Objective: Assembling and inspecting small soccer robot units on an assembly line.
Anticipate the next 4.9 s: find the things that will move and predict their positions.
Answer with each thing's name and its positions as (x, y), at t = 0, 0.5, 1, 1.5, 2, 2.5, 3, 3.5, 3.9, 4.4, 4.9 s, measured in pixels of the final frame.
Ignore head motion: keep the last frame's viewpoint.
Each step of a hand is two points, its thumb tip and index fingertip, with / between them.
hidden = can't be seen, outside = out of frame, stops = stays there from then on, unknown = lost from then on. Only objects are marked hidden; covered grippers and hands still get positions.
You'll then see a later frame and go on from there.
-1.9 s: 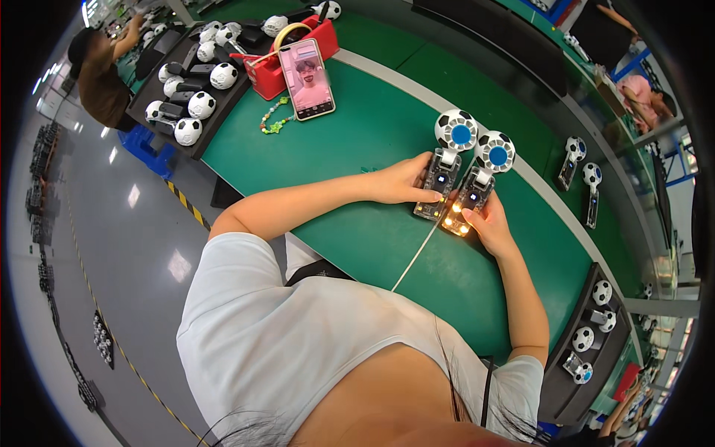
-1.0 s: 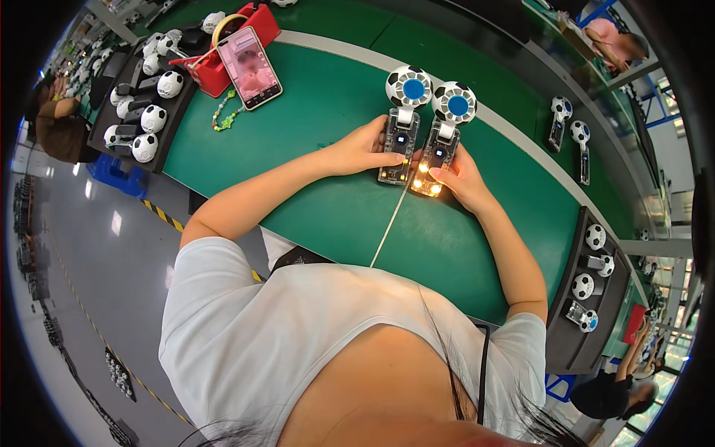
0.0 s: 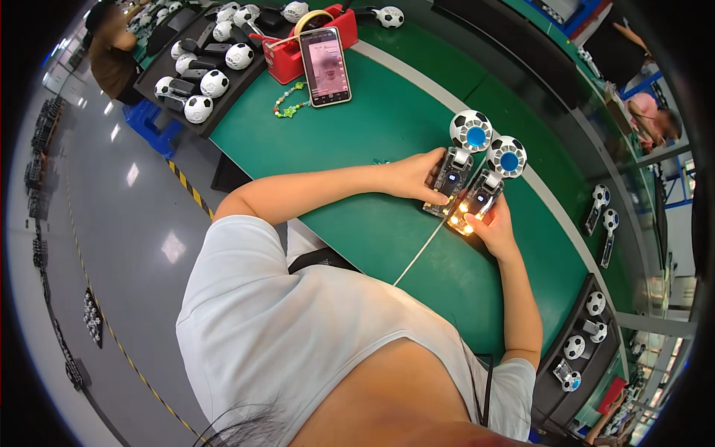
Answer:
soccer-ball-head unit with clear handle: (459, 160) (343, 115) (121, 213) (487, 68) (528, 123) stops
soccer-ball-head unit with glowing amber LEDs: (488, 184) (605, 239) (632, 352) (537, 131) (530, 126) (547, 155) stops
soccer-ball-head unit with clear handle: (377, 16) (377, 16) (377, 16) (377, 16) (423, 32) (452, 49) (418, 126) (423, 127) (424, 125) (411, 114) (414, 114)
left hand: (440, 202)/(453, 168) (429, 141)/(426, 90) (344, 190)/(345, 192) (511, 78)/(492, 61) (445, 48)/(445, 31) (459, 59)/(455, 50) (454, 128)/(460, 132) (454, 130)/(456, 140) stops
right hand: (466, 218)/(475, 183) (618, 248)/(594, 210) (608, 307)/(622, 282) (536, 126)/(536, 127) (532, 133)/(542, 131) (483, 133)/(487, 122) (438, 161)/(430, 147) (433, 176)/(428, 156) (435, 178)/(431, 152) unknown

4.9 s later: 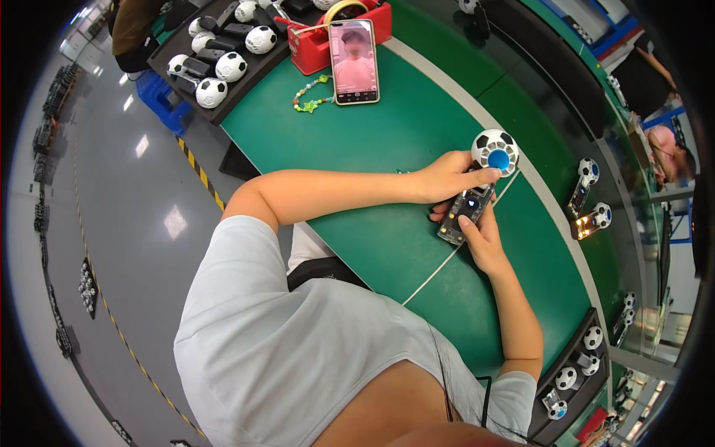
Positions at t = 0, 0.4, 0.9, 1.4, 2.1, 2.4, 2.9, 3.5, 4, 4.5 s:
soccer-ball-head unit with clear handle: (478, 187) (481, 183) (471, 169) (463, 151) (618, 331) (512, 274) (551, 127) (582, 187) stops
soccer-ball-head unit with clear handle: (473, 17) (473, 17) (473, 17) (473, 17) (473, 17) (473, 17) (473, 17) (457, 28) (376, 79) (437, 138)
left hand: (493, 175)/(492, 179) (490, 169)/(489, 177) (477, 150)/(477, 166) (470, 131)/(481, 148) (474, 150)/(471, 170) (478, 163)/(470, 181) (476, 183)/(463, 188) (474, 185)/(467, 179) (470, 134)/(469, 122) (466, 170)/(477, 154)

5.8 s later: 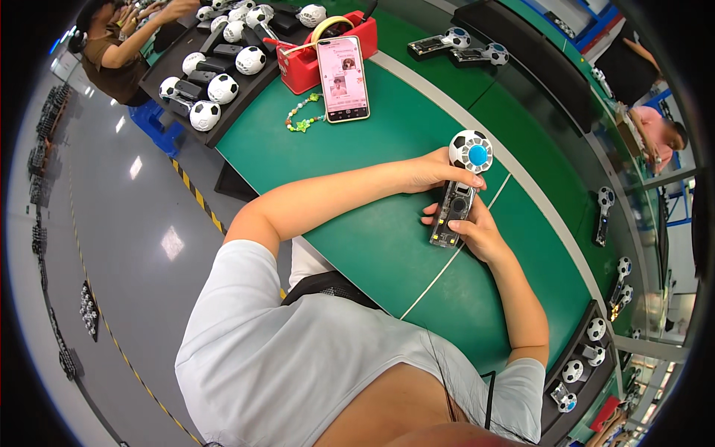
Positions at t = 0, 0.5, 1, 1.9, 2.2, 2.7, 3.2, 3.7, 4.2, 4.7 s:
soccer-ball-head unit with clear handle: (460, 187) (461, 188) (461, 188) (460, 188) (460, 187) (460, 187) (461, 188) (461, 188) (459, 187) (670, 341)

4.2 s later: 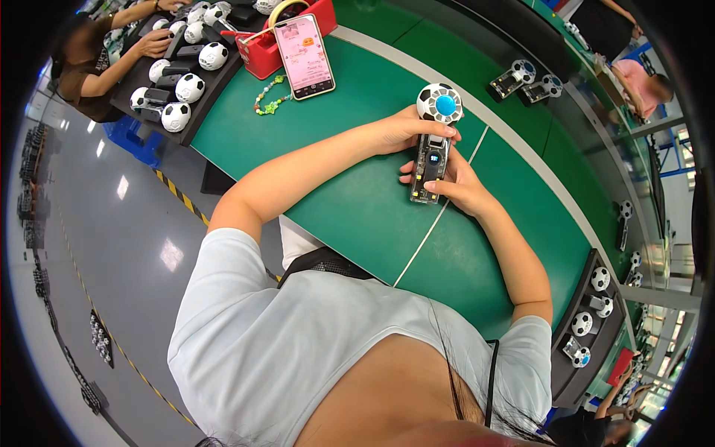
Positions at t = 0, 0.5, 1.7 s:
soccer-ball-head unit with clear handle: (433, 142) (680, 284) (597, 172)
soccer-ball-head unit with clear handle: (512, 79) (512, 79) (517, 102)
soccer-ball-head unit with clear handle: (542, 89) (542, 89) (561, 114)
left hand: (448, 132)/(459, 118) (446, 117)/(462, 121) (521, 120)/(515, 124)
right hand: (428, 183)/(419, 148) (670, 293)/(664, 233) (556, 106)/(555, 114)

